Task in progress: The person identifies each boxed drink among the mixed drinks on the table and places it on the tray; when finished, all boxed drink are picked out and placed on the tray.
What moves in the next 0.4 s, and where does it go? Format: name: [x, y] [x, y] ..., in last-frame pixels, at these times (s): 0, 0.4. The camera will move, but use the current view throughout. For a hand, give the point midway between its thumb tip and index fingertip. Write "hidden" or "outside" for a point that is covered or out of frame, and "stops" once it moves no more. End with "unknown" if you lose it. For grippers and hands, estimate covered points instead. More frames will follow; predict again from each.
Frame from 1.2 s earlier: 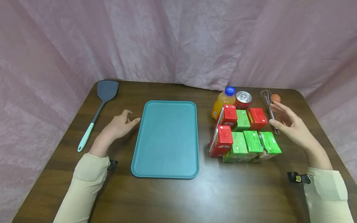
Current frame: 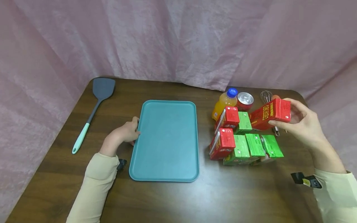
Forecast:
red drink carton: [271, 114] [275, 103]
right hand: [273, 112] [277, 104]

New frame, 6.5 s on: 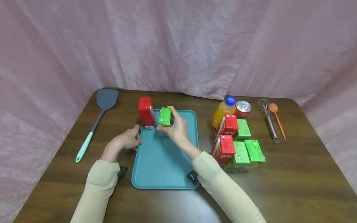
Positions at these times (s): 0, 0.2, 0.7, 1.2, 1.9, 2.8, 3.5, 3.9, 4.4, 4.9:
green carton with red fruit picture: [165, 120] [164, 115] stops
green carton with yellow picture: [254, 154] [254, 154] [254, 154] [254, 154] [254, 154] [261, 159] [264, 144] [213, 123] [183, 127] [183, 123]
right hand: [160, 116] [160, 112] [161, 113] [179, 135] [246, 152] [256, 159] [263, 142] [208, 125] [177, 124] [180, 118]

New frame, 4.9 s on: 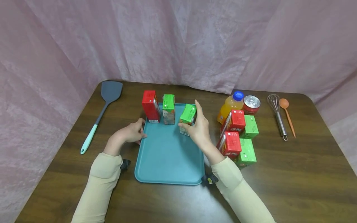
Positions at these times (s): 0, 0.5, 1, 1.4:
green carton with yellow picture: [187, 118] [188, 112] stops
right hand: [185, 112] [186, 106] [184, 104] [183, 115]

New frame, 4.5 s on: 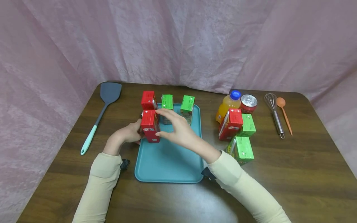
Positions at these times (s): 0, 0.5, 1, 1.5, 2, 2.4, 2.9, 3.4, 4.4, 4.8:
light green drink carton: [240, 151] [240, 151] [240, 151] [242, 151] [237, 154] [215, 145] [180, 132] [168, 129] stops
right hand: [155, 123] [200, 145] [227, 153] [237, 148] [234, 151] [211, 143] [177, 130] [166, 126] [214, 130] [241, 131]

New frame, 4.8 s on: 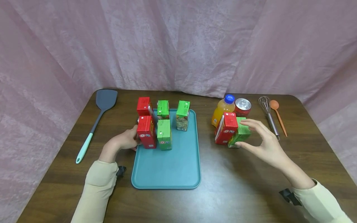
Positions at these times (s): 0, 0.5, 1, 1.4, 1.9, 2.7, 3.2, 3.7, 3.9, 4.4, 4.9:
light green drink carton: [240, 133] [240, 133] [240, 136] [243, 146] [230, 148] [191, 139] [182, 136] stops
right hand: [237, 135] [237, 126] [237, 131] [241, 142] [228, 145] [187, 135] [177, 132] [179, 131] [183, 131] [212, 125] [225, 120]

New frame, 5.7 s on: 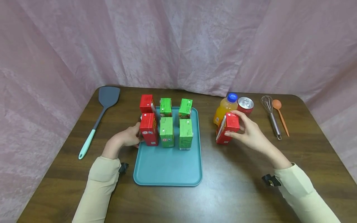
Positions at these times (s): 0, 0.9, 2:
red drink carton with straw: [228, 128] [194, 153] [145, 152]
right hand: [226, 123] [190, 150] [141, 149]

